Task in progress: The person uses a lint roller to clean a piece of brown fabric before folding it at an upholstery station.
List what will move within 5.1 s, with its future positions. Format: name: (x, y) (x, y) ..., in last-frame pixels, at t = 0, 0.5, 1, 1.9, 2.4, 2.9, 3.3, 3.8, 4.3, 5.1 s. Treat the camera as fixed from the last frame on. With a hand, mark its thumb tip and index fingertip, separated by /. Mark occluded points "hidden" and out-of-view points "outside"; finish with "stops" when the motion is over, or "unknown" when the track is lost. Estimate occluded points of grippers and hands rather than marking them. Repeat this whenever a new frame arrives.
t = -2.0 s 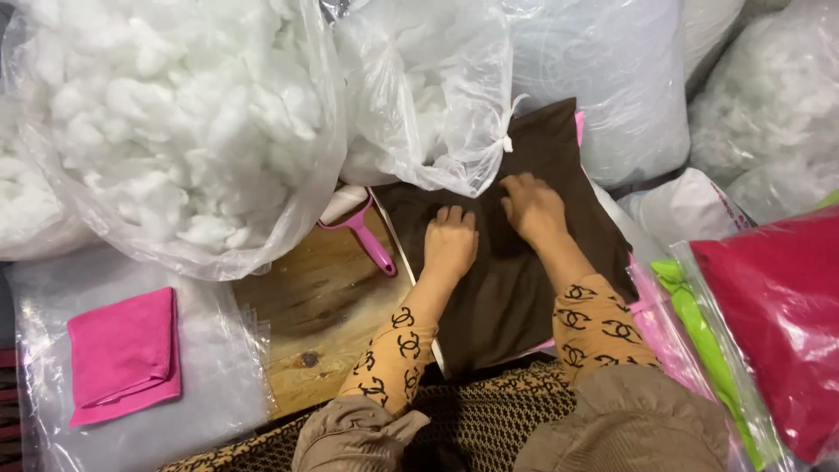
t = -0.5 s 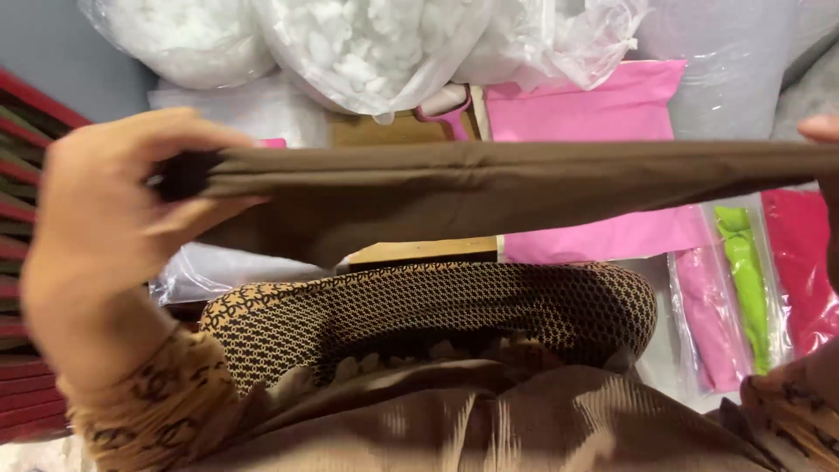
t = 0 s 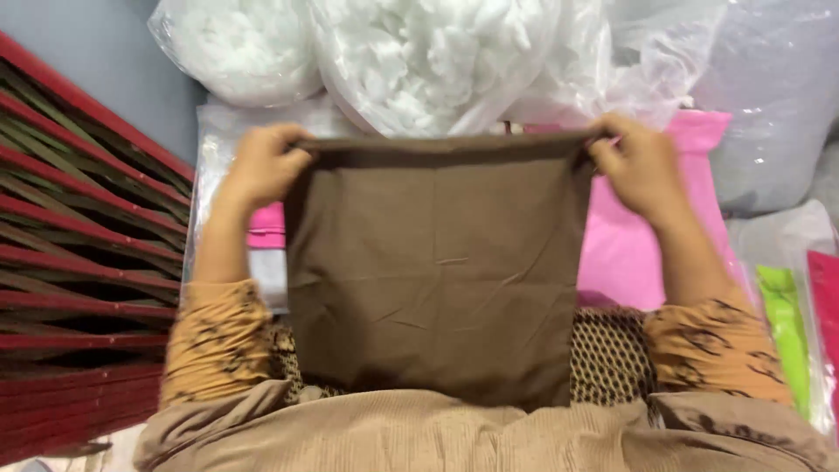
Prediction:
brown fabric cover: (435, 269) (431, 261) (430, 229) (429, 227) (428, 217) (426, 216) (423, 215) (421, 223) (436, 225) (436, 225)
large open bag of white stuffing: (433, 55) (433, 55) (433, 55) (433, 55) (433, 55) (433, 55) (433, 55) (433, 55) (435, 20) (445, 3)
left hand: (307, 156)/(315, 150) (319, 164)/(325, 163) (345, 155)/(321, 126) (410, 190)/(394, 166) (397, 189)/(376, 171) (407, 237)/(384, 216) (396, 249)/(376, 225) (410, 249)/(386, 224) (407, 142)/(379, 116) (394, 48)/(408, 13)
right hand: (596, 148)/(584, 140) (515, 158)/(517, 153) (497, 138)/(515, 121) (433, 193)/(450, 171) (435, 192)/(456, 171) (440, 232)/(460, 204) (466, 259)/(486, 230) (451, 256)/(469, 230) (472, 140)/(497, 106) (455, 47)/outside

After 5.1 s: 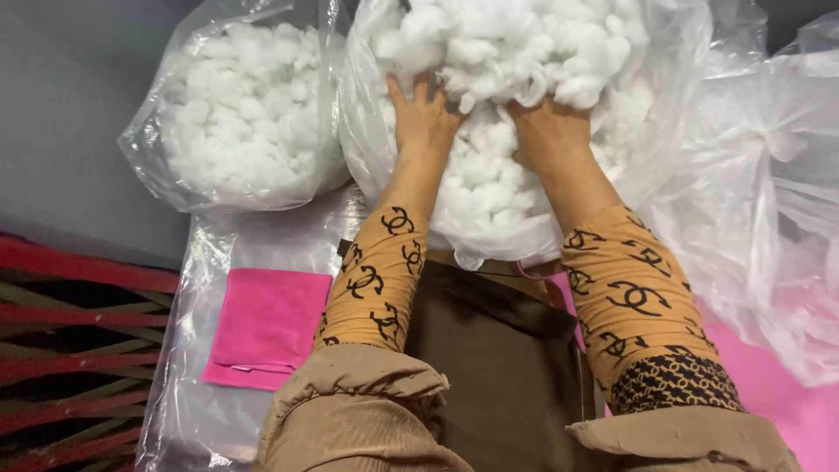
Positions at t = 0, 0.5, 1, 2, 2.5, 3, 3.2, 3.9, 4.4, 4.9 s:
brown fabric cover: (478, 367) (478, 367) (478, 367) (448, 378) (441, 373) (434, 369) (439, 379) (438, 362) stops
pink lint roller: (557, 275) (557, 275) (557, 275) (557, 275) (557, 275) (557, 282) (566, 286) (468, 394) (455, 426) (459, 463)
large open bag of white stuffing: (518, 111) (505, 129) (523, 117) (461, 269) stops
left hand: (442, 150)/(465, 107) (397, 72)/(407, 74) (418, 138)/(445, 120) (443, 318)/(416, 282) (532, 346)/(532, 314) (557, 304)/(564, 291) (549, 323)/(564, 299) (384, 461)/(382, 375) (395, 456)/(381, 366) (397, 464)/(386, 366)
right hand: (520, 151)/(500, 90) (522, 131)/(533, 112) (559, 180)/(526, 105) (509, 311)/(512, 300) (560, 320)/(573, 300) (561, 322)/(569, 303) (577, 313)/(584, 300) (491, 428)/(495, 397) (485, 457)/(488, 431) outside/(492, 468)

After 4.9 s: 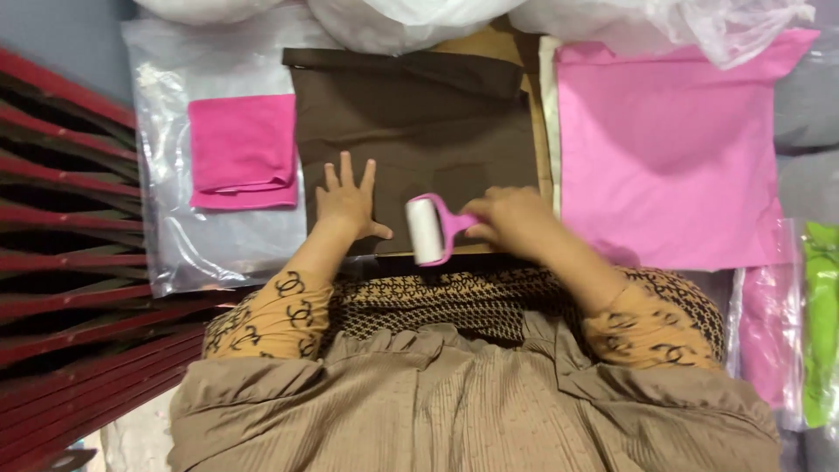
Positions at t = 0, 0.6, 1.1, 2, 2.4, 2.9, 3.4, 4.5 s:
pink lint roller: (443, 226) (510, 212) (519, 186) (466, 137) (443, 168) (456, 192) (471, 206) (510, 166)
left hand: (391, 239)/(368, 164) (388, 239)/(364, 168) (392, 238)/(371, 167) (396, 239)/(379, 171) (396, 218)/(376, 155) (395, 226)/(379, 160) (396, 232)/(378, 160) (398, 235)/(379, 162)
right hand: (469, 235)/(471, 220) (530, 217)/(528, 202) (532, 192)/(534, 178) (492, 139)/(493, 128) (471, 162)/(472, 151) (485, 191)/(485, 178) (498, 206)/(496, 194) (531, 165)/(527, 153)

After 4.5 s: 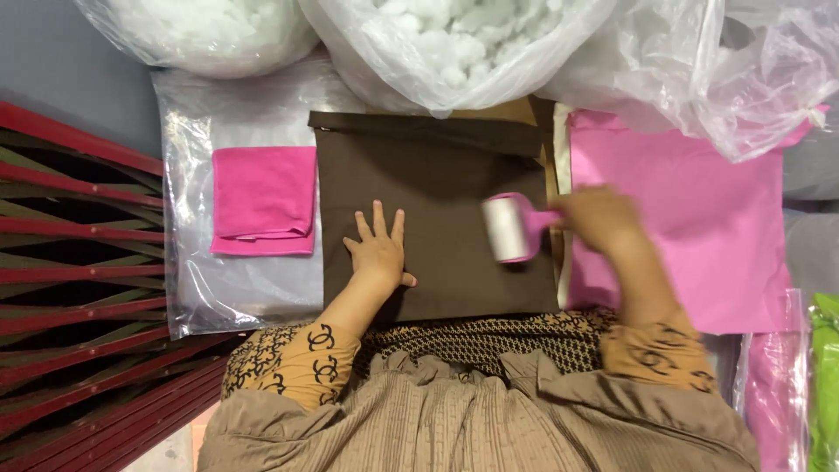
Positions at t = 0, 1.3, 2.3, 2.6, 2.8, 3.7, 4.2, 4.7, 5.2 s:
pink lint roller: (524, 224) (466, 249) (515, 243) (492, 252) (481, 242) (505, 257) (532, 267) (554, 269) (502, 244)
left hand: (413, 286)/(397, 214) (408, 267)/(392, 207) (423, 273)/(412, 212) (428, 287)/(422, 223) (424, 277)/(418, 214) (403, 291)/(401, 219) (403, 291)/(400, 218) (404, 291)/(400, 219) (422, 280)/(405, 213)
right hand: (546, 226)/(541, 213) (497, 246)/(495, 231) (550, 244)/(543, 234) (523, 250)/(517, 240) (510, 245)/(505, 230) (525, 261)/(523, 247) (553, 278)/(556, 266) (580, 275)/(576, 261) (525, 246)/(526, 231)

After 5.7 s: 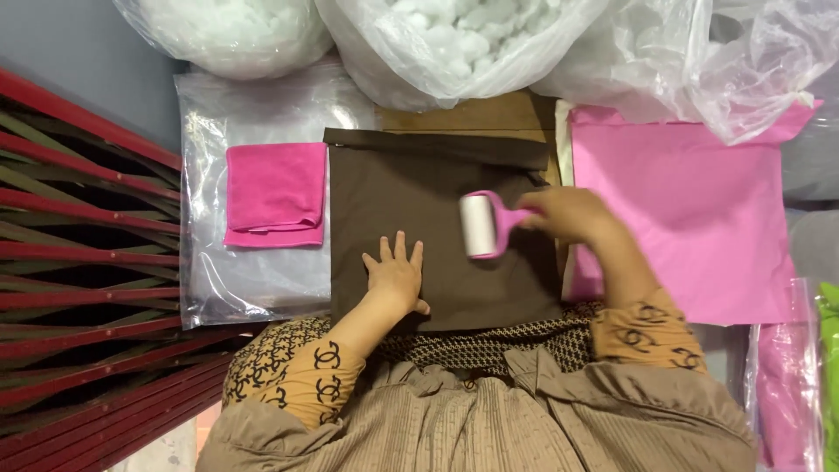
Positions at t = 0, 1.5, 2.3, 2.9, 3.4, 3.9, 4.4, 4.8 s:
pink lint roller: (497, 222) (499, 208) (468, 173) (471, 163) (473, 141) (482, 142) (463, 139) (476, 138)
left hand: (424, 315)/(417, 247) (410, 255)/(397, 216) (412, 255)/(415, 191) (415, 220)/(394, 168) (410, 225)/(393, 163) (413, 226)/(393, 164) (419, 205)/(400, 157) (423, 203)/(406, 154)
right hand: (525, 224)/(521, 213) (540, 217)/(533, 196) (501, 174)/(501, 156) (504, 162)/(504, 148) (500, 137)/(503, 127) (514, 139)/(515, 127) (499, 141)/(497, 124) (517, 137)/(520, 123)

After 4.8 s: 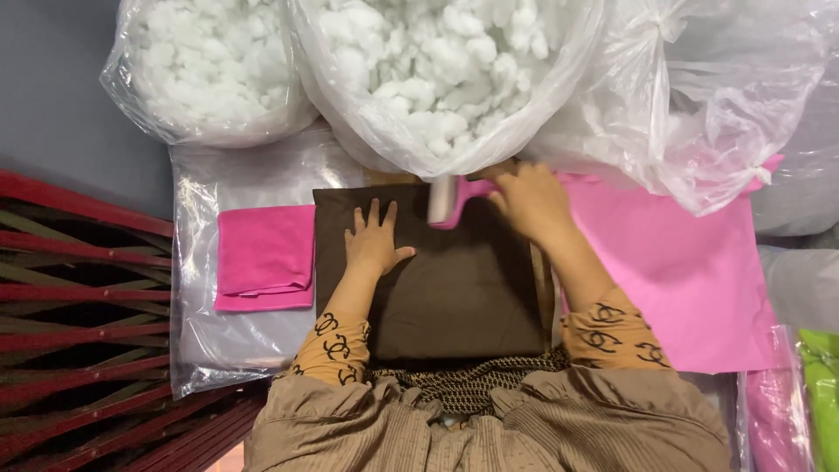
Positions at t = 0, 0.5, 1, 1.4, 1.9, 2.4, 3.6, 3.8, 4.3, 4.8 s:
pink lint roller: (458, 195) (464, 190) (466, 195) (539, 190) (546, 199) (542, 263) (500, 260) (455, 308) (466, 339) (478, 301)
left hand: (409, 256)/(391, 208) (410, 262)/(392, 212) (408, 262)/(391, 212) (407, 263)/(391, 213) (401, 270)/(388, 219) (395, 315)/(386, 250) (411, 311)/(397, 246) (406, 351)/(391, 296) (412, 343)/(396, 296) (408, 354)/(397, 308)
right hand: (496, 195)/(499, 180) (501, 189)/(502, 175) (501, 195)/(499, 178) (561, 194)/(563, 180) (566, 205)/(567, 188) (563, 269)/(560, 251) (536, 270)/(528, 251) (486, 308)/(476, 290) (501, 335)/(489, 318) (514, 312)/(506, 290)

